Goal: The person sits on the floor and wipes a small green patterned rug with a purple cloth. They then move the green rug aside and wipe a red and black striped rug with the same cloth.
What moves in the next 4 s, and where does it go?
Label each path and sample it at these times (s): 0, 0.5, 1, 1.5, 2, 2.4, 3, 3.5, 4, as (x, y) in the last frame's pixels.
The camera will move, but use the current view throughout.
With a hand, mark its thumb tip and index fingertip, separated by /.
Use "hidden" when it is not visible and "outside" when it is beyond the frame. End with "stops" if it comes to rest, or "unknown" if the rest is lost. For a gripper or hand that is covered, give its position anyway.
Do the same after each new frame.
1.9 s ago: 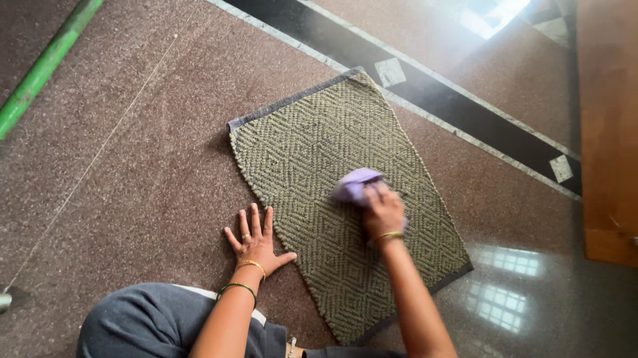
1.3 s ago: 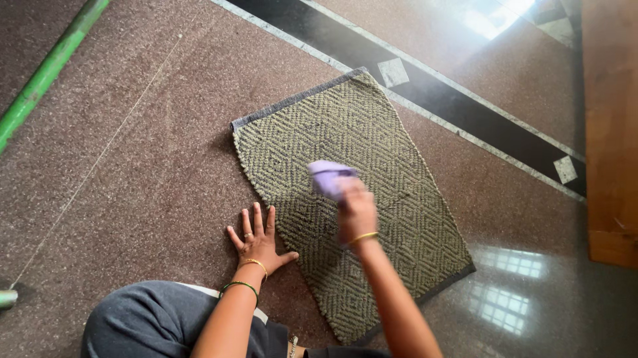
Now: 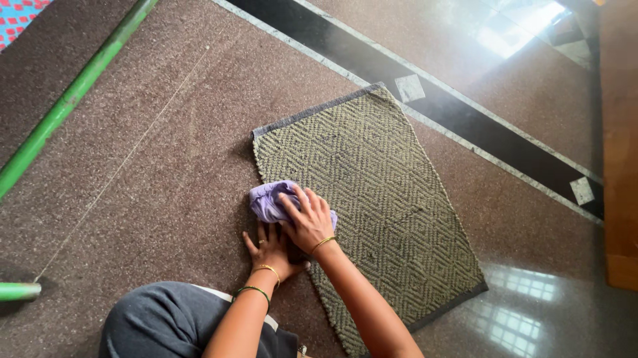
green patterned rug: (369, 219) (369, 219) (369, 219) (369, 219) (369, 219) (369, 219) (383, 216) (389, 239) (389, 239)
purple cloth: (275, 201) (360, 161) (308, 205) (447, 173) (368, 176) (452, 167) (360, 199) (364, 237) (275, 232)
left hand: (308, 268)/(284, 219) (308, 268)/(285, 215) (307, 270)/(285, 217) (309, 270)/(286, 216) (309, 271)/(285, 218) (309, 271)/(286, 217) (309, 265)/(281, 220) (297, 251)/(264, 218) (296, 255)/(267, 217)
right hand: (285, 223)/(282, 195) (370, 177)/(369, 162) (322, 226)/(317, 207) (448, 192)/(454, 178) (377, 194)/(381, 177) (450, 186)/(460, 176) (364, 220)/(365, 199) (374, 258)/(371, 238) (291, 256)/(283, 235)

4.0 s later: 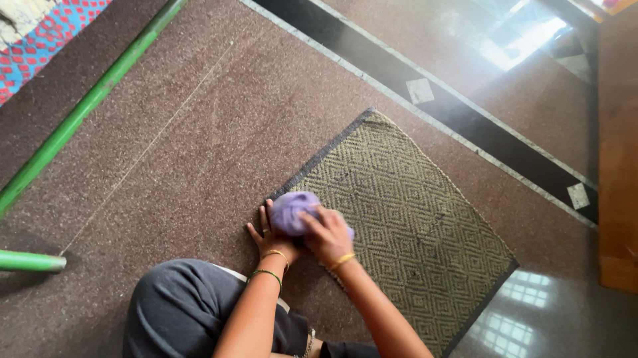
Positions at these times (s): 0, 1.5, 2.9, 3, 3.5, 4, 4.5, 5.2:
purple cloth: (294, 213) (365, 128) (439, 157) (443, 154) (287, 193) (361, 120) (340, 137) (387, 168)
left hand: (310, 239)/(284, 202) (314, 253)/(277, 202) stops
right hand: (307, 236)/(302, 215) (373, 146)/(374, 129) (443, 176)/(446, 161) (444, 170)/(451, 156) (298, 208)/(287, 189) (368, 138)/(367, 122) (354, 153)/(351, 137) (395, 189)/(394, 181)

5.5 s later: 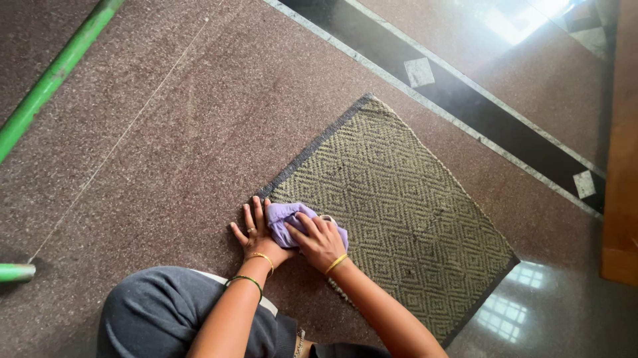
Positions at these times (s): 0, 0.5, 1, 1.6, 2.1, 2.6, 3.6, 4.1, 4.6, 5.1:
green patterned rug: (389, 222) (389, 222) (389, 222) (389, 222) (389, 222) (366, 191) (360, 188) stops
purple cloth: (290, 222) (375, 155) (297, 207) (408, 136) (330, 216) (306, 149) (279, 169) (277, 171) (362, 142) (304, 157)
left hand: (303, 249)/(264, 197) (302, 250)/(264, 197) (302, 252)/(264, 198) (304, 251)/(264, 197) (303, 247)/(263, 195) (302, 244)/(269, 197) (294, 233)/(269, 188) (291, 220)/(273, 191) (294, 222)/(278, 186) (293, 225)/(281, 188)
right hand: (299, 239)/(286, 222) (383, 173)/(384, 155) (308, 227)/(300, 208) (418, 157)/(416, 142) (347, 235)/(338, 221) (311, 174)/(309, 151) (288, 196)/(284, 171) (289, 198)/(278, 174) (367, 167)/(367, 145) (321, 180)/(314, 160)

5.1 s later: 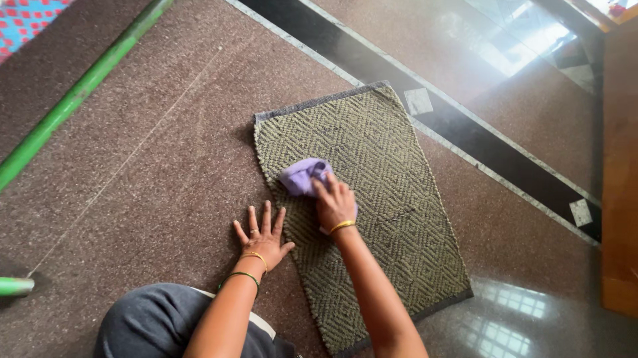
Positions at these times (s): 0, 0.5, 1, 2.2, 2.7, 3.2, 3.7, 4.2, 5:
green patterned rug: (361, 209) (361, 209) (361, 209) (361, 209) (361, 209) (361, 209) (357, 205) (347, 177) (347, 177)
purple cloth: (305, 177) (421, 154) (336, 190) (332, 190) (417, 181) (459, 201) (319, 209) (283, 187) (310, 189)
right hand: (321, 200)/(315, 181) (425, 176)/(428, 159) (348, 215)/(344, 199) (339, 216)/(340, 194) (415, 206)/(425, 187) (455, 219)/(467, 206) (322, 236)/(322, 210) (291, 213)/(288, 189) (319, 216)/(315, 194)

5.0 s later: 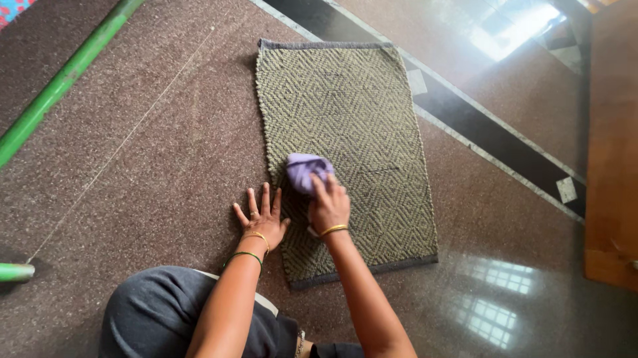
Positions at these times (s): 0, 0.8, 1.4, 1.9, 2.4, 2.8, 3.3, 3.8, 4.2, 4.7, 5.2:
green patterned rug: (345, 159) (345, 159) (345, 159) (345, 159) (345, 159) (345, 159) (347, 130) stops
purple cloth: (309, 172) (404, 166) (300, 195) (382, 185) (331, 193) (425, 201) (337, 163) (318, 178) (419, 179) (334, 211) (495, 272)
left hand: (288, 221)/(278, 189) (288, 220)/(278, 189) (288, 220)/(277, 193) (288, 220)/(277, 188) (287, 220)/(277, 188) (288, 220)/(277, 188) (292, 222)/(275, 188) (290, 226)/(278, 190) (290, 245)/(278, 188) (292, 245)/(278, 186) (334, 256)/(337, 215)
right hand: (318, 198)/(314, 176) (404, 191)/(413, 172) (306, 220)/(305, 196) (386, 211)/(394, 191) (338, 223)/(338, 200) (419, 222)/(432, 205) (335, 192)/(340, 166) (331, 203)/(329, 182) (413, 196)/(424, 184) (347, 236)/(348, 217) (495, 279)/(492, 273)

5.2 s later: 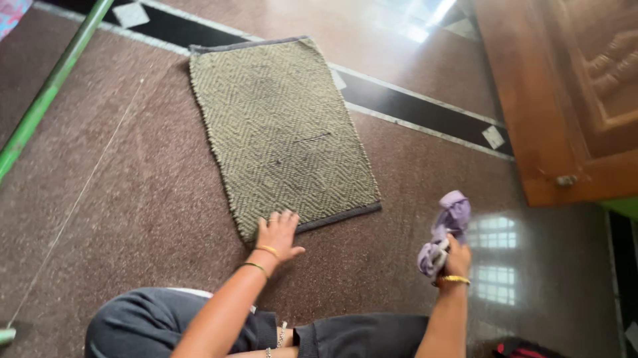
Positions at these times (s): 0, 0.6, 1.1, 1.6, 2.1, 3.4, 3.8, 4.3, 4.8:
green patterned rug: (281, 137) (303, 128) (377, 131) (421, 133) (354, 189) (320, 188) stops
purple cloth: (447, 229) (480, 253) (483, 250) (512, 269) (487, 250) (222, 219) (330, 186) (215, 206) (247, 142)
left hand: (300, 252)/(294, 214) (331, 200)/(327, 188) (498, 61)/(466, 67) (388, 7)/(367, 4) (265, 226)/(248, 206) (246, 252)/(223, 222) (249, 255)/(215, 218) (249, 255)/(218, 222) (249, 252)/(217, 216)
right hand: (447, 234)/(445, 231) (482, 262)/(479, 256) (484, 255)/(481, 249) (514, 273)/(512, 268) (488, 256)/(486, 249) (236, 239)/(224, 220) (337, 209)/(338, 189) (236, 219)/(220, 204) (265, 157)/(256, 148)

